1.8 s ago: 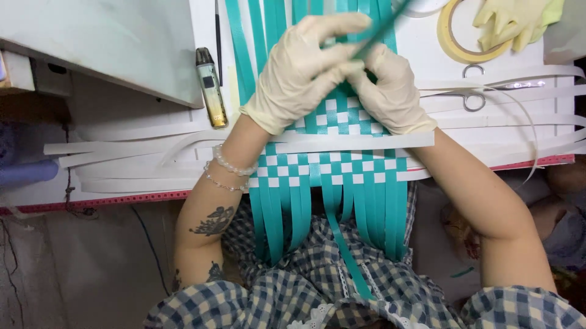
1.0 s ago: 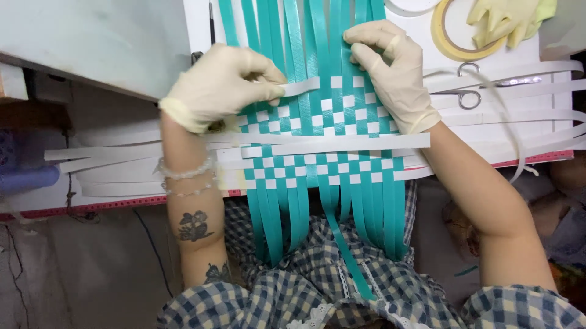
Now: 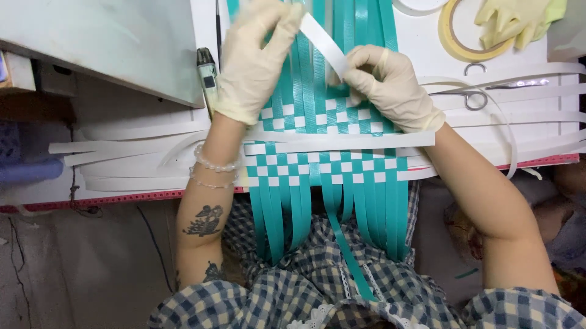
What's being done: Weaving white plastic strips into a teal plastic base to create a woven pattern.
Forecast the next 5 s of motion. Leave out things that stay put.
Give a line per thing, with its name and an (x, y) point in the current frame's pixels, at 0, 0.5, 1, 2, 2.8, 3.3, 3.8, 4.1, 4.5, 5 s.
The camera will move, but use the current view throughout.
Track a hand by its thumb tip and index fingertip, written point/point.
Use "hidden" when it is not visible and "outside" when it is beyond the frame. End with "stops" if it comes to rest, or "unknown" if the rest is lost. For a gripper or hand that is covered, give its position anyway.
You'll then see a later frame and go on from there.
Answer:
long white plastic strip: (342, 69) (346, 69) (344, 66) (343, 64) (342, 66) (340, 65) (340, 65) (345, 53) (334, 69) (319, 62)
teal plastic strip: (320, 82) (320, 82) (320, 82) (320, 82) (320, 82) (320, 82) (314, 54) (345, 50) hidden hidden
teal plastic strip: (309, 114) (309, 114) (309, 99) (310, 103) (310, 103) (310, 103) (310, 99) (314, 96) (313, 95) (307, 92)
left hand: (296, 14)/(308, 17) (307, 23)/(296, 32) (322, 52)/(317, 58) (307, 88)/(308, 47) (281, 49)/(281, 51) (309, 45)/(305, 51) (326, 79)/(308, 50) (331, 73)/(334, 53) (315, 59)/(321, 19) (292, 34)/(299, 8)
right hand: (345, 71)/(343, 75) (362, 43)/(359, 57) (361, 39)/(357, 53) (353, 48)/(343, 59) (348, 51)/(342, 69) (348, 52)/(341, 66) (351, 44)/(342, 49) (333, 63)/(336, 46) (342, 63)/(337, 56) (330, 53)/(320, 33)

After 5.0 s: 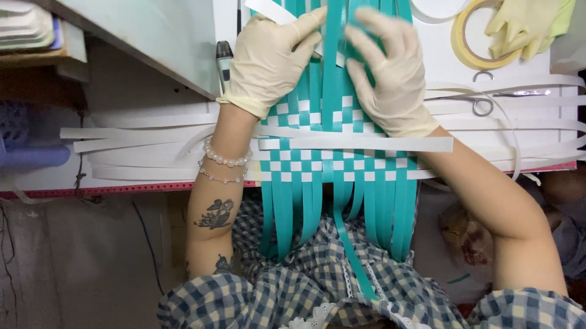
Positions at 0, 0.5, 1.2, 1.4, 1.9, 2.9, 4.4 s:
long white plastic strip: (341, 59) (300, 30) (315, 34) (313, 44) (313, 46) (312, 41) (315, 40)
teal plastic strip: hidden hidden hidden hidden (302, 78) (302, 90) (304, 84)
left hand: (316, 30)/(325, 5) (308, 27)/outside (297, 42)/(310, 38) (296, 37)/(296, 35) (284, 40)/(280, 2) (296, 38)/(295, 16) (316, 66)/(297, 64)
right hand: (353, 50)/(348, 30) (315, 50)/outside (327, 41)/(322, 44) (331, 49)/(330, 54) (328, 47)/(326, 50) (325, 44)/(322, 48) (322, 41)/(314, 40)

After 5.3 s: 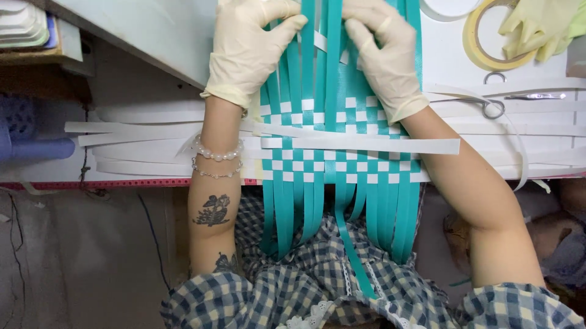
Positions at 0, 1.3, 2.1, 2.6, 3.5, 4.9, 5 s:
long white plastic strip: (342, 56) (314, 111) (326, 68) (323, 71) (318, 70) (293, 87) (292, 91)
teal plastic strip: (308, 69) hidden (296, 91) (296, 91) (296, 91) hidden hidden
teal plastic strip: hidden hidden hidden (281, 87) (277, 65) (280, 94) (280, 94)
left hand: (304, 16)/(299, 28) (301, 109)/(295, 86) (290, 60)/(269, 58) (281, 59)/(259, 49) (289, 71)/(302, 59) (254, 93)/(250, 78) (248, 100)/(244, 87)
right hand: (352, 20)/(339, 15) (298, 106)/(284, 83) (337, 29)/(330, 56) (329, 35)/(327, 61) (326, 37)/(324, 59) (300, 69)/(301, 67) (299, 71)/(299, 66)

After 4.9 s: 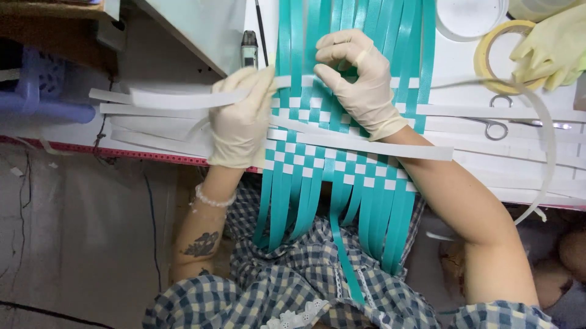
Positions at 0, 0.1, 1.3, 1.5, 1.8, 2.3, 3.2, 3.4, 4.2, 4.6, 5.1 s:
long white plastic strip: (309, 81) (308, 85) (307, 80) (308, 79) (308, 82) (310, 84) (309, 87) (310, 84) (288, 81) (301, 89) (328, 89)
teal plastic strip: (284, 69) (284, 69) (290, 36) (285, 14) (284, 18) (277, 85) (271, 86) (283, 56) (311, 87) (309, 87) (275, 83)
left hand: (272, 82)/(271, 67) (266, 88)/(263, 75) (294, 51)/(281, 29) (292, 35)/(293, 45) (269, 55)/(285, 45) (277, 54)/(281, 29) (269, 27)/(274, 10) (259, 32)/(271, 15) (307, 96)/(320, 87) (303, 88)/(319, 69) (229, 114)/(225, 105)
right hand: (317, 64)/(319, 62) (317, 66)/(317, 61) (328, 57)/(318, 78) (329, 57)/(318, 78) (325, 61)/(315, 82) (327, 63)/(315, 83) (327, 66)/(315, 85) (327, 65)/(315, 86) (302, 89)/(289, 80) (306, 110)/(325, 72) (329, 63)/(337, 14)

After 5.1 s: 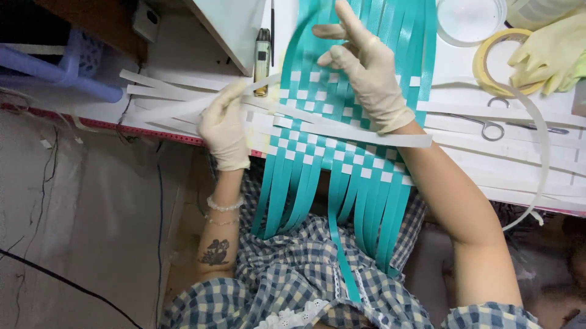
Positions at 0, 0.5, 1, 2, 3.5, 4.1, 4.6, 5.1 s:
long white plastic strip: (333, 78) (335, 76) (353, 75) (362, 84) (353, 83) (354, 84) (353, 83) (376, 82)
left hand: (242, 95)/(239, 84) (174, 81)/(175, 70) (241, 69)/(237, 62) (258, 71)/(264, 72) (352, 114)/(335, 68) (355, 120)/(339, 71) (354, 111)/(337, 78) (354, 124)/(337, 67)
right hand: (333, 48)/(343, 4) (388, 56)/(385, 33) (441, 85)/(446, 66) (435, 91)/(432, 86) (367, 102)/(386, 77) (354, 110)/(370, 70) (356, 106)/(365, 73) (424, 89)/(443, 61)

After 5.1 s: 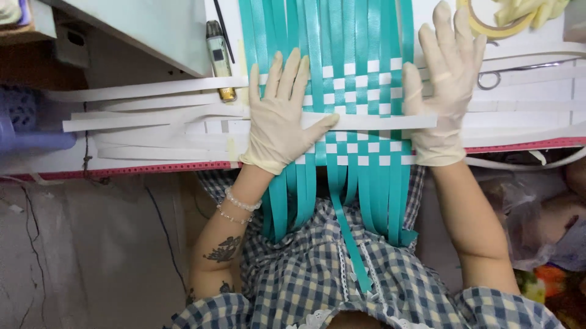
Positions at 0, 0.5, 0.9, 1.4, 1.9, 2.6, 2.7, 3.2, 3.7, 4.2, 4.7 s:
left hand: (340, 118)/(306, 57) (345, 161)/(312, 63) (341, 160)/(313, 69) (343, 146)/(316, 66) (342, 144)/(315, 68) (330, 170)/(313, 77) (329, 170)/(314, 77) (329, 168)/(313, 79) (331, 166)/(310, 68) (333, 170)/(306, 74) (343, 176)/(312, 80)
right hand: (408, 64)/(424, 28) (387, 129)/(419, 50) (388, 127)/(415, 55) (412, 170)/(427, 112) (420, 153)/(416, 122) (403, 148)/(413, 111) (405, 139)/(414, 110) (356, 99)/(365, 58) (358, 99)/(363, 78) (359, 99)/(364, 74) (513, 67)/(525, 41)

